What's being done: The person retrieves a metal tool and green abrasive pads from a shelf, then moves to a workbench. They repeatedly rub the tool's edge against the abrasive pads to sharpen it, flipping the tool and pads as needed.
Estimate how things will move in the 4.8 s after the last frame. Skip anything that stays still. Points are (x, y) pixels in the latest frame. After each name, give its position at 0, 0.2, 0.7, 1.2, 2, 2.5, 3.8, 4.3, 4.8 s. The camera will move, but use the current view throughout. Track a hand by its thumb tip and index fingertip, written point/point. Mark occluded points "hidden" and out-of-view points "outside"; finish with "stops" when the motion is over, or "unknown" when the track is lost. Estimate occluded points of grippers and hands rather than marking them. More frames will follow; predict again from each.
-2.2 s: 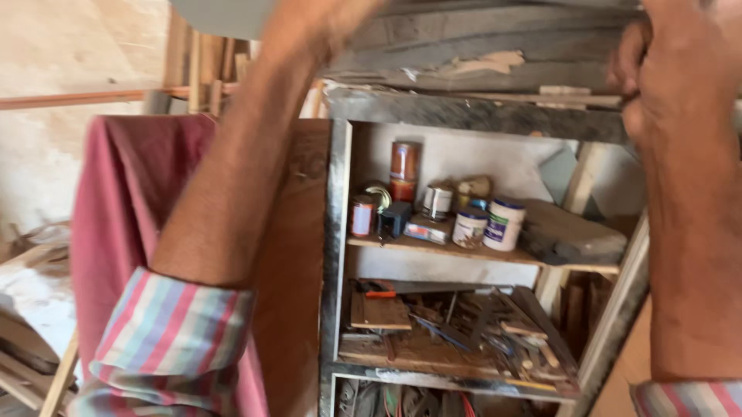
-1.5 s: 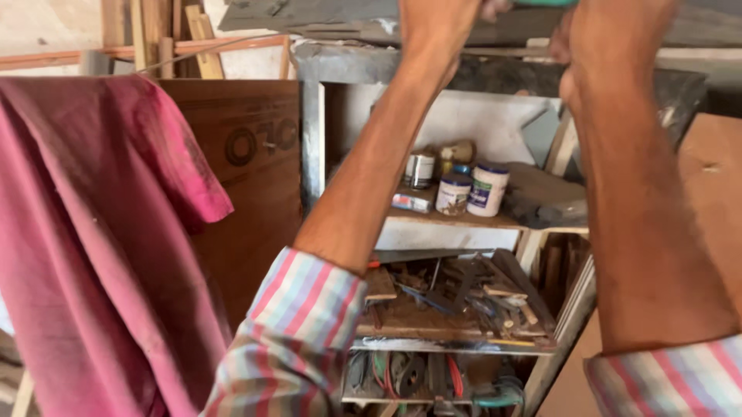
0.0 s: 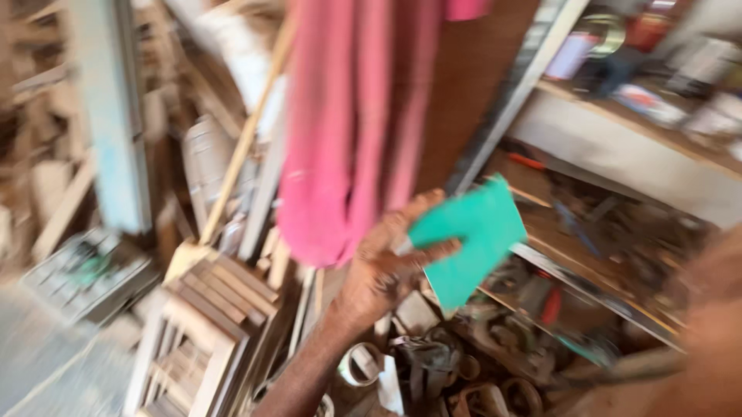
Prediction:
flat metal file: hidden (539, 245) (277, 301) outside outside outside outside hidden hidden
larger green rectangular pad: (470, 241) (386, 318) (189, 406) outside outside outside hidden hidden hidden
left hand: (435, 255)/(458, 244) (344, 328)/(369, 317) (158, 408)/(173, 398) outside outside unknown

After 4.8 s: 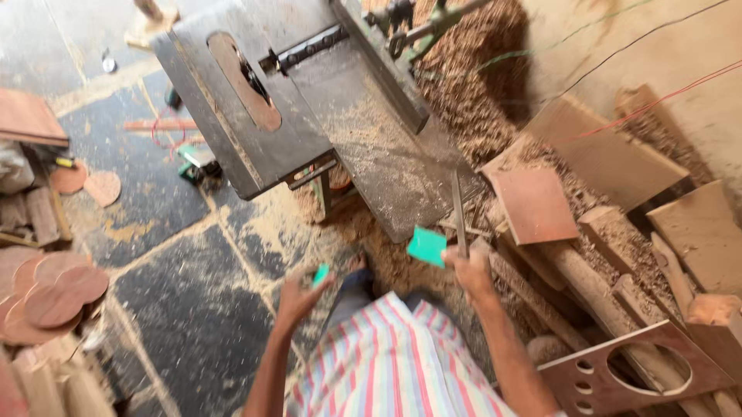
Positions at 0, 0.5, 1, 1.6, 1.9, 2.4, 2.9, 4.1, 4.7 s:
flat metal file: (459, 212) (467, 138) (515, 83) (442, 78) (434, 82) (457, 83) (433, 103) (436, 108) (465, 129)
larger green rectangular pad: (320, 276) (444, 172) (481, 118) (429, 119) (415, 125) (417, 124) (414, 124) (421, 120) (423, 147)
smaller green square pad: (428, 246) (416, 223) (404, 202) stops
left hand: (334, 280)/(319, 270) (451, 190)/(433, 166) (467, 133)/(435, 107) (448, 151)/(443, 126) (432, 134)/(418, 109) (426, 140)/(419, 112) (424, 138)/(418, 114) (429, 142)/(418, 119) (438, 151)/(422, 140)
right hand: (445, 255)/(447, 255) (455, 171)/(459, 181) (497, 121)/(499, 125) (443, 113)/(446, 116) (433, 118)/(436, 118) (471, 104)/(465, 107) (447, 112)/(442, 121) (442, 125)/(440, 128) (476, 143)/(473, 149)

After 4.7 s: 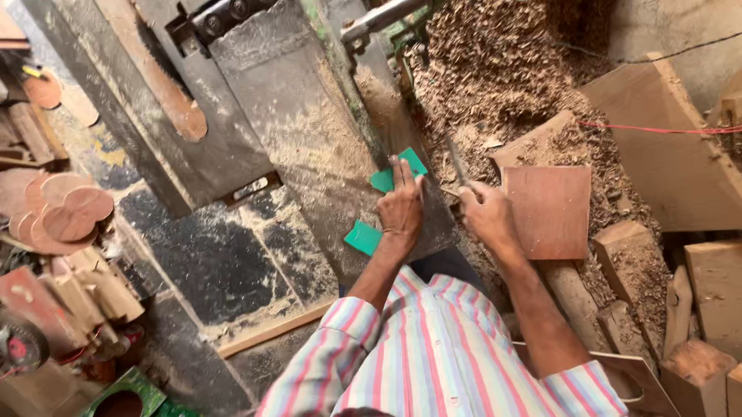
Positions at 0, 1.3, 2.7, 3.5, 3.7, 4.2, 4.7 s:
flat metal file: (457, 160) (456, 147) (454, 124) (417, 119) (419, 108) (422, 126) (424, 143)
larger green rectangular pad: (398, 170) (425, 174) (418, 150) (414, 148) (415, 142) (416, 150) (410, 149)
left hand: (417, 178)/(398, 159) (422, 186)/(428, 196) (437, 177)/(412, 135) (429, 177)/(413, 135) (415, 174)/(415, 134) (418, 163)/(413, 123) (415, 177)/(401, 137)
right hand: (463, 190)/(462, 190) (450, 183)/(458, 169) (438, 162)/(450, 146) (425, 152)/(425, 156) (426, 138)/(425, 145) (429, 166)/(430, 172) (428, 176)/(434, 180)

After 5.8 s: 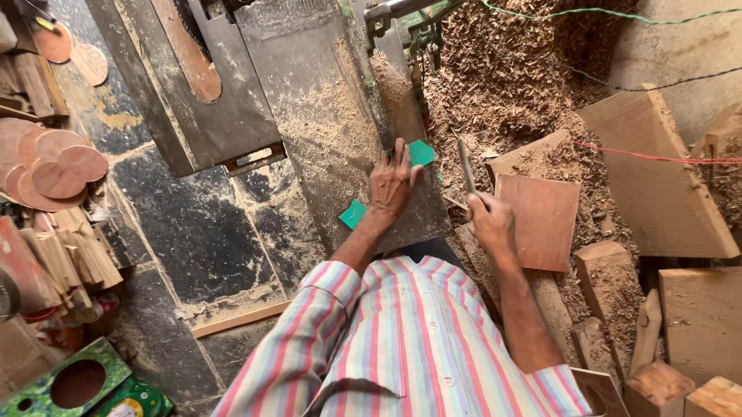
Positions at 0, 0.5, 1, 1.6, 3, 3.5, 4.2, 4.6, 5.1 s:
flat metal file: (466, 168) (427, 133) (423, 127) hidden (465, 179) (468, 161) (452, 98) (445, 89) (433, 102)
larger green rectangular pad: (415, 154) (411, 151) (413, 149) (426, 144) (319, 136) stops
smaller green square pad: (354, 214) (354, 214) (354, 214) (354, 214) (403, 224) (435, 207) (410, 131) (409, 123) (410, 123)
left hand: (419, 168)/(404, 144) (423, 166)/(417, 144) (418, 163)/(420, 143) (414, 179)/(425, 159) (388, 219)/(388, 204) (427, 198)/(428, 185) (408, 155)/(412, 118) (409, 145)/(406, 113) (416, 140)/(407, 116)
right hand: (470, 194)/(464, 210) (438, 162)/(438, 160) (435, 153)/(436, 156) (451, 181)/(453, 180) (446, 220)/(452, 214) (441, 211)/(458, 191) (431, 133)/(444, 125) (425, 129)/(438, 120) (449, 134)/(440, 141)

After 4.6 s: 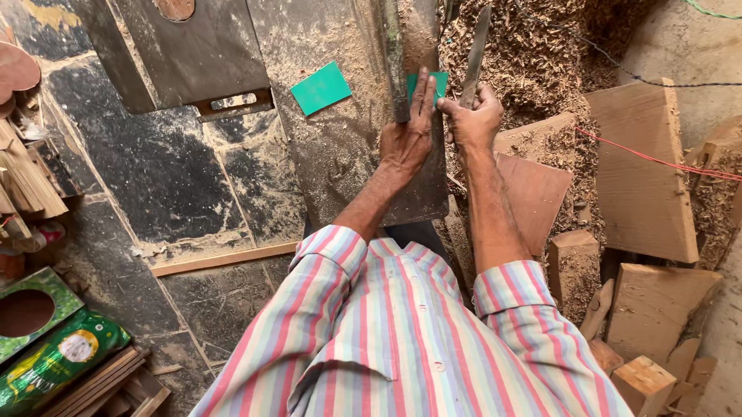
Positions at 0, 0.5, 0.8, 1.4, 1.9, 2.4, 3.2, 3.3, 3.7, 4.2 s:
flat metal file: (475, 56) (464, 73) (443, 76) (442, 69) (434, 74) (427, 80) (488, 148) (492, 153) (487, 154) (462, 99)
smaller green square pad: (427, 89) (426, 88) (427, 91) (424, 95) (407, 88) (405, 97) (425, 134) (413, 145) (417, 144) (431, 119)
left hand: (421, 114)/(427, 77) (429, 109)/(425, 79) (430, 114)/(424, 82) (415, 125)/(425, 86) (418, 128)/(419, 97) (409, 120)/(416, 92) (422, 141)/(408, 113) (410, 150)/(395, 123) (415, 168)/(413, 124) (438, 143)/(419, 99)
right hand: (444, 99)/(460, 91) (475, 115)/(463, 121) (453, 119)/(449, 107) (448, 100)/(450, 108) (441, 107)/(439, 111) (430, 119)/(431, 125) (485, 180)/(484, 172) (492, 186)/(488, 178) (488, 185)/(483, 178) (467, 140)/(463, 129)

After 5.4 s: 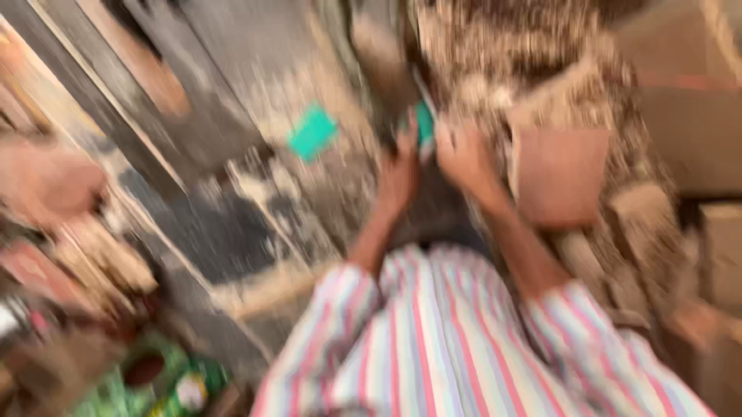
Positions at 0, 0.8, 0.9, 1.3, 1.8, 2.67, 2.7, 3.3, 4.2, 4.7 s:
flat metal file: (427, 95) (476, 141) (462, 115) (466, 88) (465, 69) (443, 88) (442, 88) (499, 127) (493, 127) (493, 177)
smaller green square pad: (420, 124) (442, 143) (443, 147) (415, 143) (430, 117) (429, 115) (427, 114) (435, 147) (452, 227) (436, 210)
left hand: (432, 132)/(420, 105) (448, 145)/(422, 114) (439, 147)/(416, 129) (424, 140)/(420, 145) (451, 138)/(421, 96) (448, 133)/(426, 93) (447, 131)/(426, 92) (450, 129)/(425, 93) (447, 228)/(441, 217) (423, 213)/(440, 195)
right hand: (451, 131)/(449, 139) (462, 170)/(479, 147) (460, 181)/(483, 150) (460, 146)/(478, 122) (456, 120)/(478, 95) (456, 111)/(456, 134) (459, 115)/(458, 128) (496, 169)/(492, 174) (466, 227)/(483, 187) (470, 259)/(472, 231)

